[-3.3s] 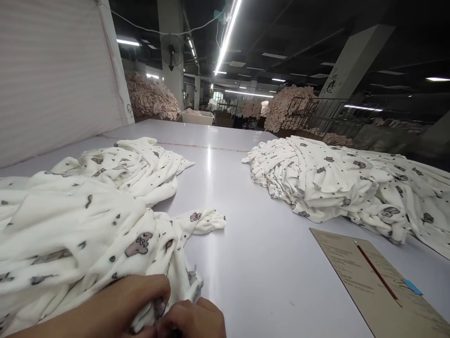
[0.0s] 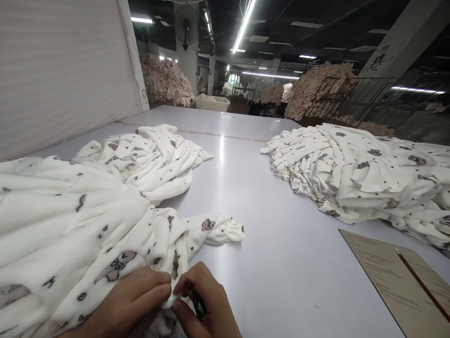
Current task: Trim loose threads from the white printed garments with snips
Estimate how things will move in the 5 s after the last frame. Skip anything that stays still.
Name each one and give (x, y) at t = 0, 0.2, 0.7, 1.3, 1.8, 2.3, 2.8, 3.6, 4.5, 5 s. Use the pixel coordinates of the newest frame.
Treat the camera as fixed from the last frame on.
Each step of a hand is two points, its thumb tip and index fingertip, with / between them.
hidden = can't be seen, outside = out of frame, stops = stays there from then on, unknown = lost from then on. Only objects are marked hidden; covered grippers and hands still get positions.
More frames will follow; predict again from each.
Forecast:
white printed garment: (105, 253) (109, 252) (130, 241) (136, 243) (139, 245) (142, 243) (140, 243) stops
green thread snips: (198, 303) (201, 299) (272, 238) (242, 299) (243, 305) (248, 307) (227, 307) (228, 305) (239, 277) (223, 296)
left hand: (161, 295)/(171, 306) (161, 289)/(167, 306) (163, 229)/(161, 235) (174, 271)/(186, 283) (206, 292)/(217, 287) (202, 275)/(209, 283) (200, 279)/(209, 283) (202, 281)/(209, 279) (213, 275)/(214, 281) (212, 275)/(214, 281)
right hand: (174, 303)/(176, 301) (179, 303)/(185, 304) (263, 235)/(259, 230) (237, 304)/(232, 284) (234, 281)/(228, 294) (235, 298)/(229, 304) (218, 300)/(216, 322) (214, 298)/(218, 288) (226, 265)/(226, 280) (214, 289)/(212, 287)

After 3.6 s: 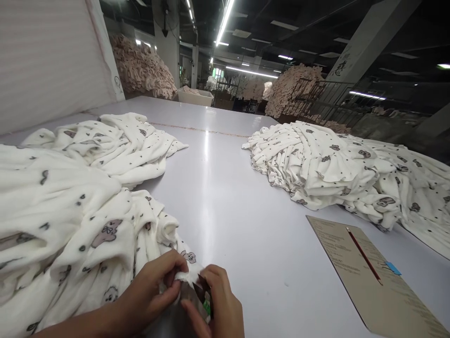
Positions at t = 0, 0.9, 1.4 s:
green thread snips: (203, 299) (214, 271) (200, 290)
left hand: (177, 279)/(185, 276) (188, 272)/(190, 277) (187, 272)/(190, 277)
right hand: (189, 295)/(194, 283) (201, 261)/(202, 274) (190, 286)/(189, 283)

